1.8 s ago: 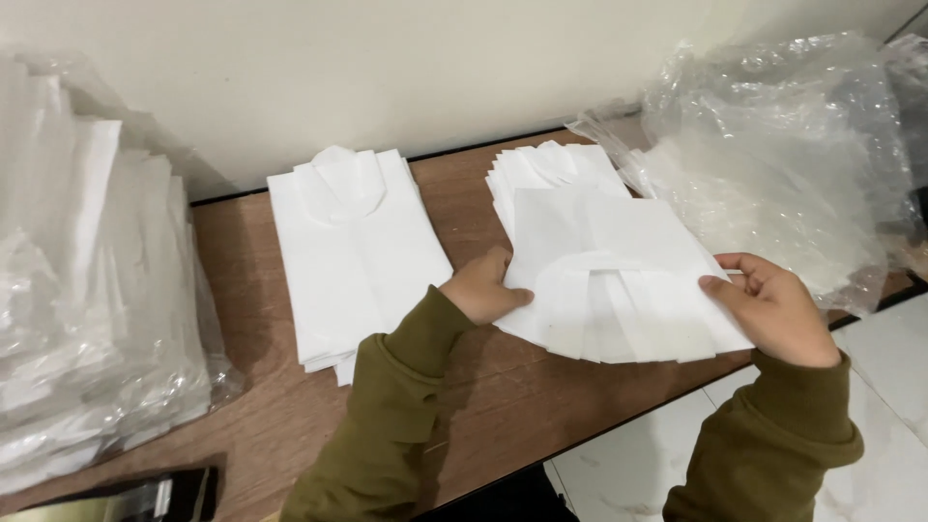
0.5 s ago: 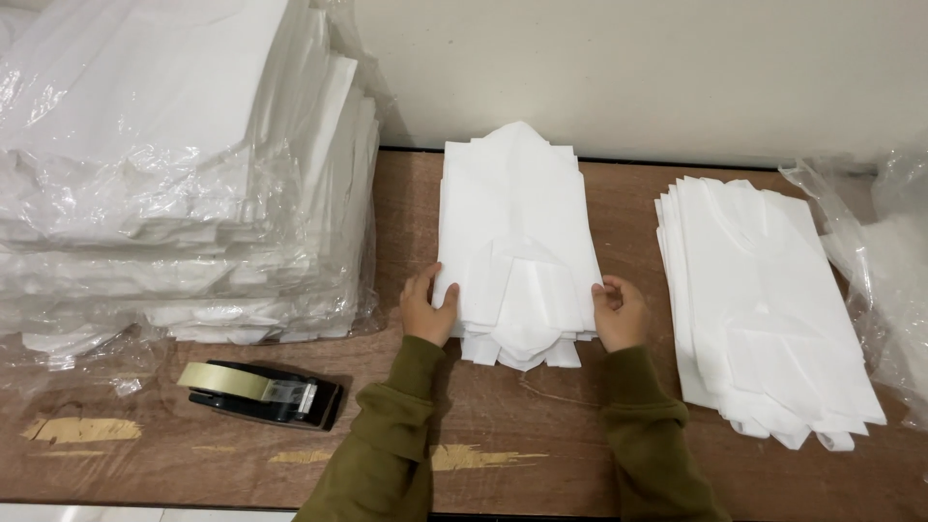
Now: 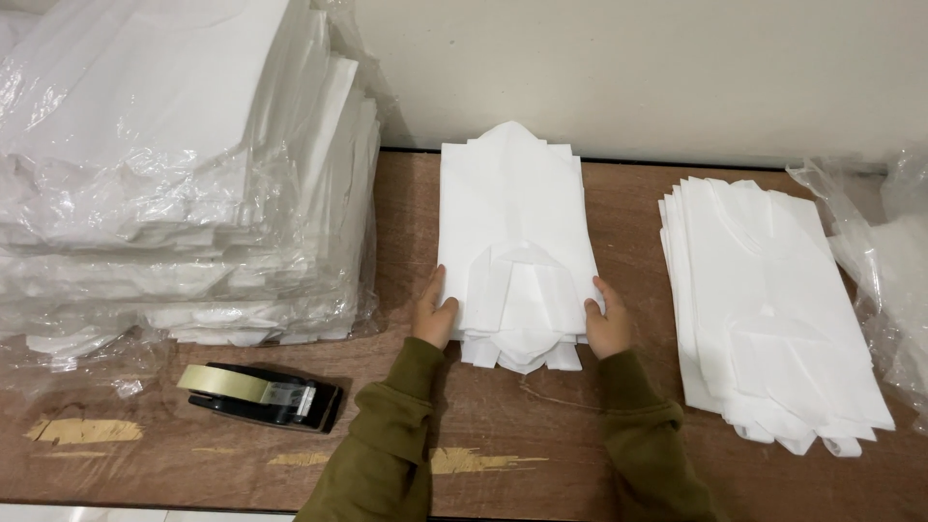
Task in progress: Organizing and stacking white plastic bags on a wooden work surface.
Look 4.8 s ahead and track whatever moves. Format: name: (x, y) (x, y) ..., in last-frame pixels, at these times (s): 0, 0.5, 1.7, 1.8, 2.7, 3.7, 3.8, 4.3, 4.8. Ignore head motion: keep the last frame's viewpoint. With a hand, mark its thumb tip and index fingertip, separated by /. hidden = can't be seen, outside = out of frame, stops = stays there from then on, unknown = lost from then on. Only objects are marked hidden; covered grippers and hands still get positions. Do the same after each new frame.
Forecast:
white bag with handles: (771, 300) (771, 300) (771, 300) (771, 300) (758, 288) (754, 290) (758, 291) (815, 243) (814, 161)
left hand: (452, 300)/(441, 268) (451, 302)/(442, 267) (498, 272)/(487, 237) (555, 273)/(555, 238) (705, 328)/(682, 312) (694, 318)/(679, 293) (698, 308)/(682, 286) (729, 254)/(719, 215) (675, 178)/(674, 130)
right hand: (592, 302)/(596, 281) (590, 301)/(596, 281) (751, 339)/(751, 322) (811, 348)/(812, 333) (845, 350)/(866, 357) (837, 360)/(849, 355) (849, 351)/(873, 345) (910, 285)/outside (927, 224)/outside

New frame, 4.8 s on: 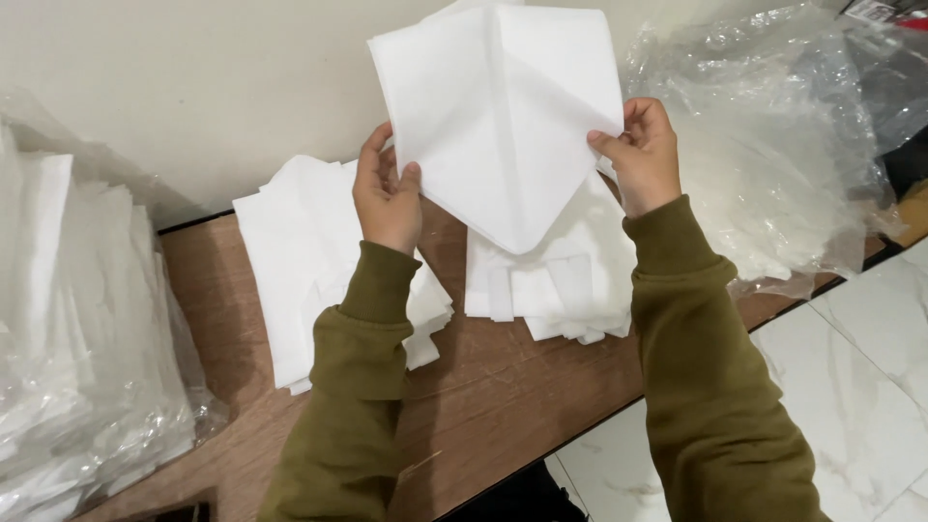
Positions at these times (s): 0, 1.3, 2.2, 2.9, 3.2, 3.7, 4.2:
white bag with handles: (502, 116) (332, 269) stops
white bag with handles: (558, 254) (558, 254) (558, 254) (558, 254) (558, 254) (549, 232) (559, 243)
left hand: (407, 166)/(386, 126) (280, 343)/(261, 326) (287, 340)/(268, 323) (290, 334)/(270, 321) (252, 303)/(230, 301) (487, 295)/(482, 265) (507, 292)/(479, 277)
right hand: (591, 137)/(616, 117) (408, 289)/(426, 274) (416, 289)/(426, 275) (423, 282)/(431, 268) (527, 249)/(527, 238) (592, 275)/(609, 274) (620, 292)/(632, 288)

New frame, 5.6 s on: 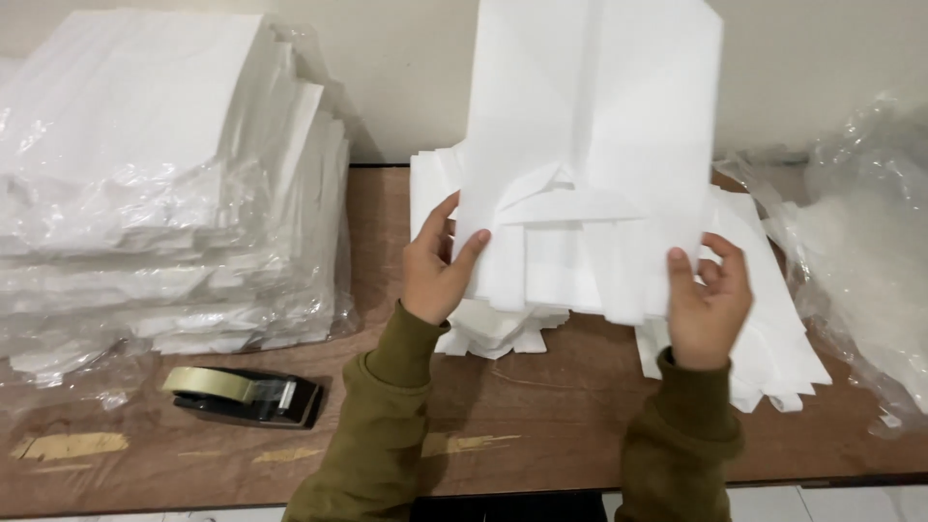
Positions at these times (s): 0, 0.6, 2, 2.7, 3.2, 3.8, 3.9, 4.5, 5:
white bag with handles: (587, 152) (477, 234) (484, 231) stops
white bag with handles: (754, 276) (754, 276) (754, 276) (754, 276) (707, 268) (695, 268) (692, 264) (678, 219) (596, 131)
left hand: (478, 235)/(454, 199) (423, 279)/(404, 260) (434, 288)/(414, 266) (493, 243)/(487, 221) (671, 300)/(632, 286) (635, 300)/(621, 285) (633, 298)/(625, 288) (618, 275)/(612, 260) (490, 198)/(480, 179)
right hand: (684, 256)/(707, 240) (545, 276)/(557, 271) (554, 277)/(562, 267) (753, 310)/(757, 299) (773, 323)/(793, 330) (757, 319)/(774, 320) (755, 316)/(768, 314) (760, 244)/(765, 236) (671, 220)/(687, 217)

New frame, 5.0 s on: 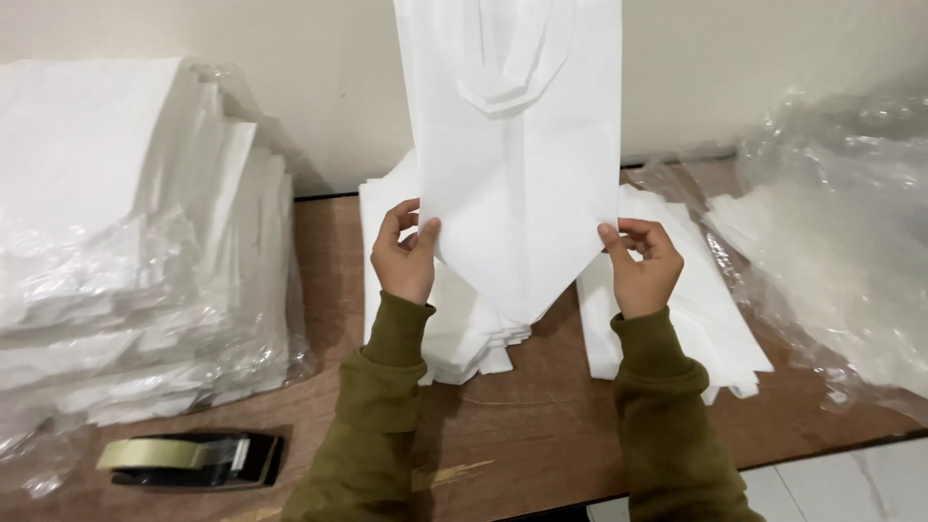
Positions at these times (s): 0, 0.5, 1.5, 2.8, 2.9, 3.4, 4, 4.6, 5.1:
white bag with handles: (515, 152) (427, 248) (427, 254) (435, 252) stops
white bag with handles: (689, 290) (689, 290) (689, 290) (689, 290) (689, 290) (653, 279) (655, 288) (695, 281) (726, 271)
left hand: (428, 223)/(415, 205) (371, 291)/(362, 286) (384, 308)/(361, 287) (375, 267)/(362, 261) (456, 252)/(448, 243) (630, 332)/(598, 320) (615, 331)/(605, 319) (633, 299)/(617, 291) (600, 275)/(614, 249)
right hand: (604, 228)/(619, 223) (501, 276)/(513, 275) (499, 289)/(506, 269) (703, 294)/(707, 283) (746, 310)/(747, 304) (740, 355)/(755, 349) (758, 337)/(759, 335) (823, 289)/(825, 287) (881, 267)/(871, 265)

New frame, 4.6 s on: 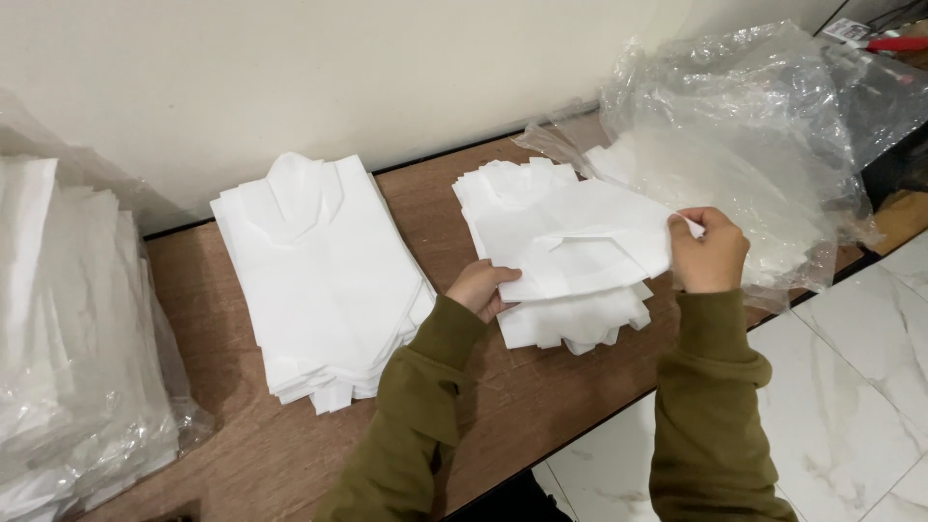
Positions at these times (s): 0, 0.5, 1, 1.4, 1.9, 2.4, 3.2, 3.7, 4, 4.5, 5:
white bag with handles: (573, 239) (588, 232) (328, 134) (307, 253) (301, 253) (309, 251) (315, 253) stops
left hand: (525, 268)/(512, 262) (475, 259)/(488, 228) (235, 270)/(170, 224) (250, 338)/(229, 322) (258, 337)/(241, 323) (266, 336)/(247, 320) (272, 338)/(251, 326) (305, 281)/(276, 267) (475, 276)/(472, 271) (493, 296)/(482, 291) (518, 288)/(500, 285)
right hand: (679, 222)/(680, 219) (709, 198)/(702, 198) (469, 236)/(485, 218) (404, 288)/(412, 280) (409, 285)/(411, 273) (415, 285)/(416, 272) (413, 287)/(414, 274) (555, 258)/(553, 244) (609, 272)/(618, 267) (610, 279)/(617, 273) (622, 233)/(617, 228)

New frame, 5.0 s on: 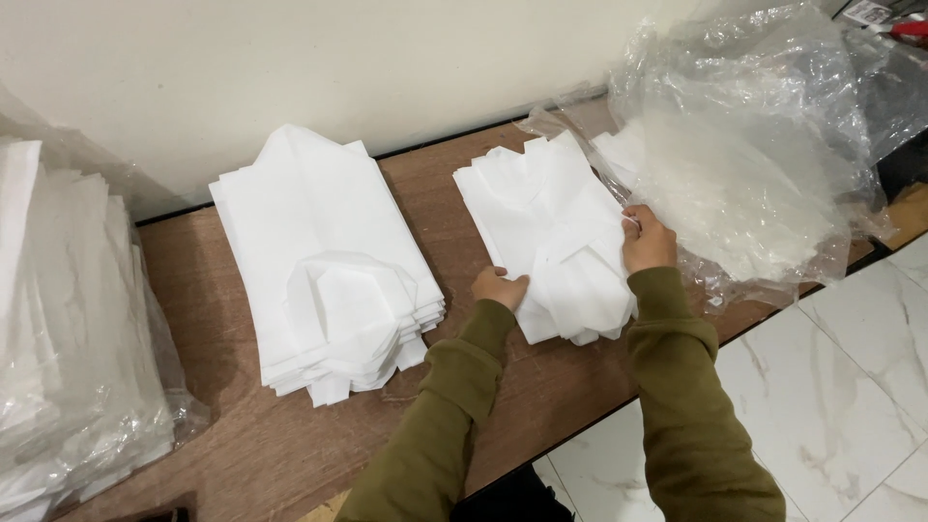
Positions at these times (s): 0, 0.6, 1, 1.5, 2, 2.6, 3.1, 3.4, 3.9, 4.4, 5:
white bag with handles: (544, 225) (535, 200) (533, 187) (507, 79) (346, 120) (302, 258) (304, 253) (307, 255) (313, 250) stops
left hand: (521, 278)/(503, 274) (508, 265)/(491, 254) (501, 249)/(490, 238) (450, 171)/(433, 148) (269, 232)/(242, 179) (260, 329)/(229, 308) (254, 314)/(232, 298) (267, 324)/(246, 299) (271, 327)/(251, 300) (242, 308)/(205, 298) (492, 311)/(472, 280)
right hand: (630, 223)/(625, 217) (618, 208)/(616, 201) (619, 189)/(622, 176) (614, 119)/(624, 111) (478, 169)/(493, 157) (412, 266)/(414, 262) (399, 273)/(414, 252) (405, 271)/(412, 251) (406, 271)/(414, 250) (460, 254)/(461, 238) (574, 283)/(596, 274)

